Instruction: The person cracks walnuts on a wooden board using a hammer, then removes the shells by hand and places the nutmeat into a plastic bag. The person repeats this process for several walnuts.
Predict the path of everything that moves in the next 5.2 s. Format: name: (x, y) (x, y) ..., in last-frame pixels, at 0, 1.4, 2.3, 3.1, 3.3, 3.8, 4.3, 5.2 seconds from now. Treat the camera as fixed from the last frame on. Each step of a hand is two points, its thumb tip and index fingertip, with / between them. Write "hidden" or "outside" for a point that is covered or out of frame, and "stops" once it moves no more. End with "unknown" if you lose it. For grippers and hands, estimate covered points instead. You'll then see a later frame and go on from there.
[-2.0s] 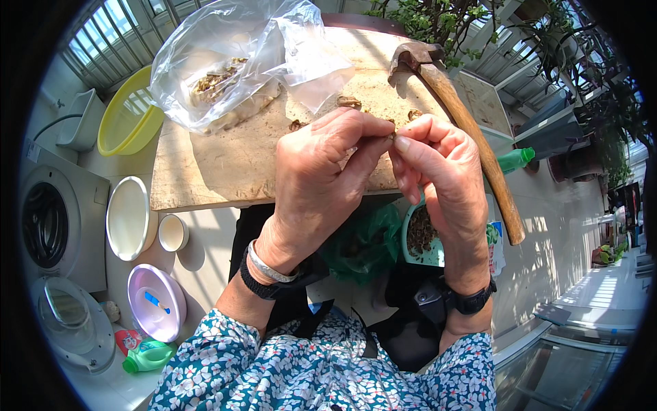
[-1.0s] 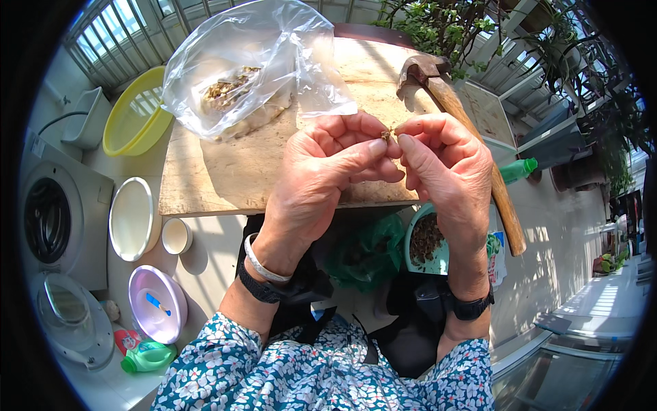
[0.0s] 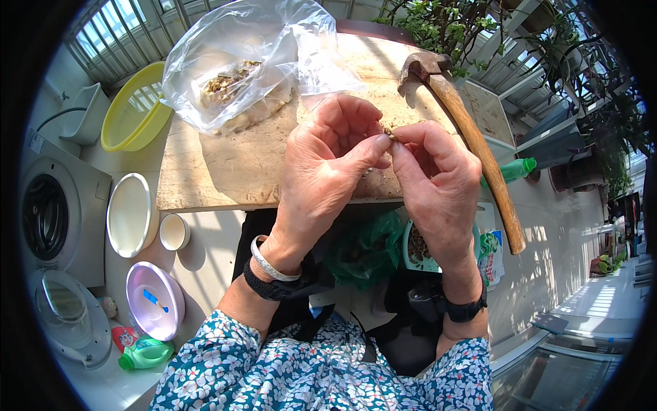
small walnut fragment: (389, 133) (394, 138) (401, 142) (398, 144) (395, 146) (401, 126) hidden hidden
left hand: (386, 134)/(385, 126) (380, 142)/(380, 137) (385, 149)/(398, 134) (382, 148)/(387, 138) (383, 146)/(387, 135) (371, 127)/(374, 122) (359, 124)/(363, 115) (340, 109)/(359, 109)
right hand: (393, 145)/(394, 138) (393, 148)/(389, 153) (405, 141)/(398, 154) (398, 151)/(394, 160) (396, 152)/(394, 158) (410, 128)/(411, 134) (396, 167)/(395, 153) (407, 132)/(406, 128)

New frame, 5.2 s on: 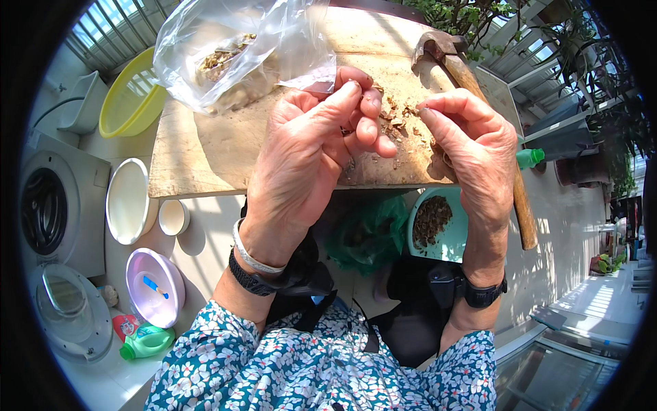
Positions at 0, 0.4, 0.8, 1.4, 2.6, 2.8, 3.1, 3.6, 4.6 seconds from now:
pale walnut kernel bits: hidden (372, 107) (396, 121) hidden hidden hidden hidden hidden hidden
left hand: (350, 83)/(371, 84) (344, 82)/(389, 78) (351, 82)/(412, 88) (404, 123)/(420, 102) (368, 130)/(383, 113) (352, 114)/(364, 95) (367, 124)/(385, 96) (433, 153)/(446, 140) (425, 143)/(433, 134)
right hand: (422, 113)/(421, 108) (437, 112)/(439, 97) (422, 119)/(423, 105) (464, 106)/(469, 102) (460, 136)/(458, 128) (454, 145)/(455, 134) (454, 160)/(457, 138) (448, 165)/(451, 145) (446, 151)/(446, 136)

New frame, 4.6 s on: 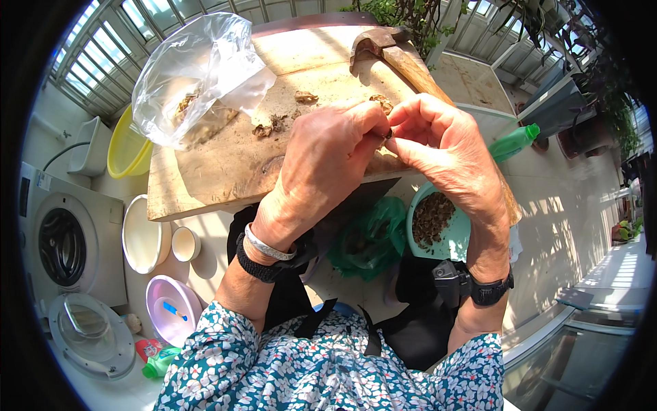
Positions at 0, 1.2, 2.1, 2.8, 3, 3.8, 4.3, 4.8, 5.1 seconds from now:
cracked walnut piece: (391, 122) (391, 122) (399, 98) (383, 114) (381, 115) (388, 114) stops
left hand: (372, 138)/(375, 128) (344, 118)/(345, 110) (354, 130)/(353, 127) (303, 107)/(313, 107) (269, 113)/(284, 113) (249, 122)/(262, 126) (330, 138)/(332, 130) (339, 131)/(337, 127) (190, 58)/(187, 55)
right hand: (389, 141)/(389, 127) (395, 124)/(381, 106) (403, 107)/(401, 92) (392, 120)/(387, 108) (391, 124)/(387, 113) (395, 119)/(392, 109) stops

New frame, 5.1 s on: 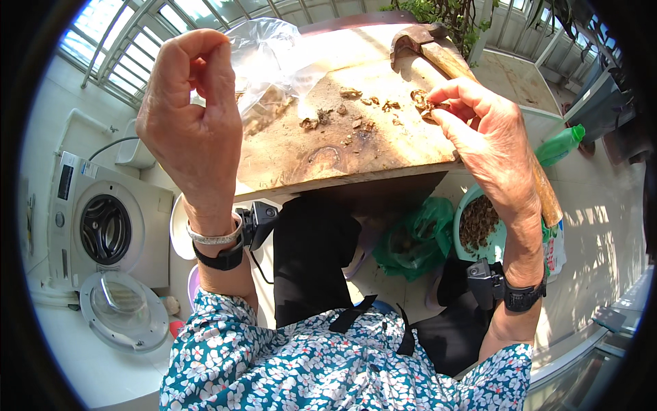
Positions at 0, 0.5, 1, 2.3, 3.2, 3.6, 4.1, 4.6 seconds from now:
cracked walnut piece: (428, 107) (414, 103) (407, 114) (395, 114) (391, 125) (389, 126) hidden hidden
left hand: (235, 56)/(232, 54) (366, 109)/(359, 91) (393, 111)/(399, 111) (392, 133)/(385, 119) (384, 120)/(384, 113) (380, 123)/(383, 117) (367, 115)/(364, 109) (394, 126)/(392, 102)
right hand: (437, 115)/(433, 104) (418, 118)/(412, 101) (410, 122)/(407, 103) (401, 119)/(397, 103) (392, 135)/(388, 115) (390, 138)/(389, 120) (454, 96)/(456, 89) (432, 119)/(438, 111)

